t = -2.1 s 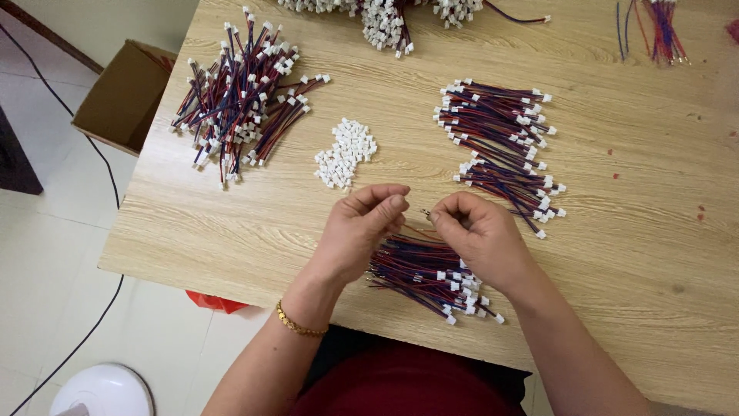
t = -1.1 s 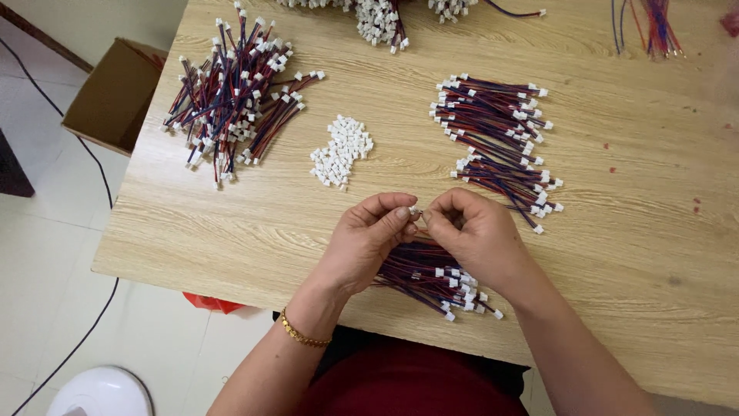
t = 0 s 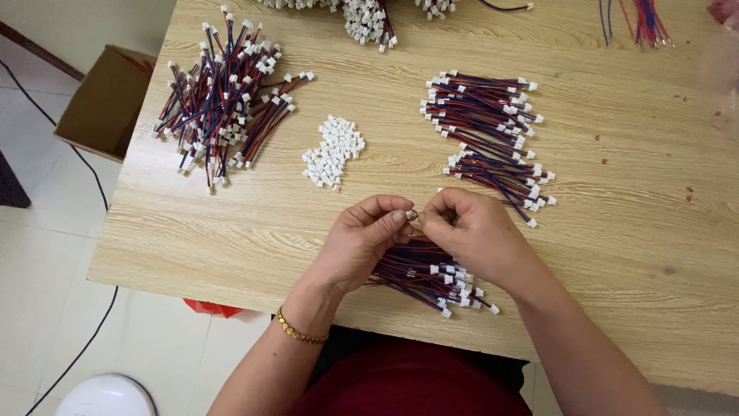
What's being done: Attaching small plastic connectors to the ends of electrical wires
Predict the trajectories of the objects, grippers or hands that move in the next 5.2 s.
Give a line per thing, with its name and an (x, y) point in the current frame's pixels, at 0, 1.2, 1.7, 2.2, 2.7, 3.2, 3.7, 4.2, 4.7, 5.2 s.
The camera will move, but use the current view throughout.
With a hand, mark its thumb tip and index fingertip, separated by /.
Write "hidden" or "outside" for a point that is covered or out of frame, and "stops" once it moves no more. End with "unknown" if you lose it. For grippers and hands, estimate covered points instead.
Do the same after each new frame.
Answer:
red and blue wire pair: (421, 218) (422, 214) (419, 214) (418, 209) (426, 208) (432, 203) (470, 194) (470, 194) (470, 194) hidden
small white plastic connector: (411, 214) (412, 211) (415, 212) (407, 204) (411, 207) (422, 201) (441, 190) (441, 190) (441, 190) hidden
red and blue wire pair: hidden hidden hidden hidden hidden hidden (435, 236) (442, 199) (444, 180) (409, 173)
left hand: (404, 215)/(410, 207) (408, 210)/(412, 201) (410, 211)/(414, 206) (401, 205)/(406, 197) (405, 207)/(410, 200) (415, 204)/(418, 195) (410, 233)/(405, 227) (447, 211)/(444, 182) (402, 183)/(407, 184) (401, 179)/(399, 175)
right hand: (423, 219)/(426, 226) (427, 214)/(427, 219) (423, 217)/(423, 222) (420, 215)/(419, 211) (425, 211)/(433, 217) (424, 207)/(432, 207) (471, 241)/(460, 232) (462, 202)/(455, 192) (499, 189)/(493, 163) (417, 178)/(411, 174)

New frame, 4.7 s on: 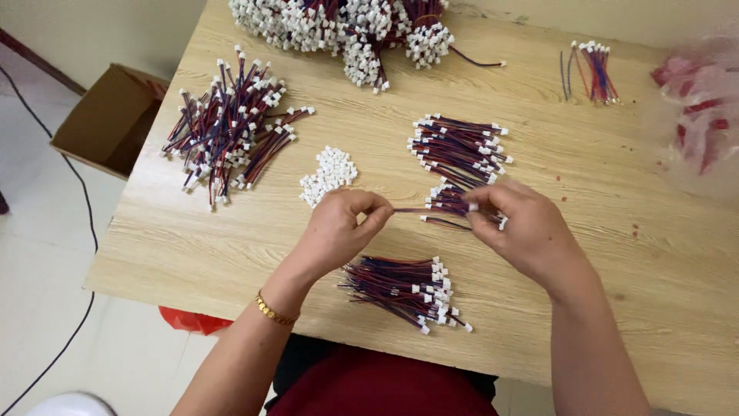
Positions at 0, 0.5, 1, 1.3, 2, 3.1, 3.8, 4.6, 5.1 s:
red and blue wire pair: (425, 209) (395, 202) (399, 194) (400, 193) (400, 223) (404, 222) (405, 224) (402, 224) (399, 230)
small white plastic connector: hidden hidden hidden hidden hidden (388, 214) (392, 222) (390, 223) (394, 230)
left hand: (389, 211)/(393, 212) (388, 207)/(386, 203) (388, 193)/(390, 193) (384, 192)/(386, 192) (326, 217)/(323, 208) (381, 212)/(382, 207) (389, 223)/(391, 213) stops
right hand: (471, 219)/(466, 197) (402, 206)/(397, 202) (409, 202)/(407, 199) (409, 201)/(406, 196) (403, 228)/(401, 226) (406, 223)/(405, 222) (408, 224)/(409, 225) (403, 226)/(406, 228) (398, 229)/(405, 233)

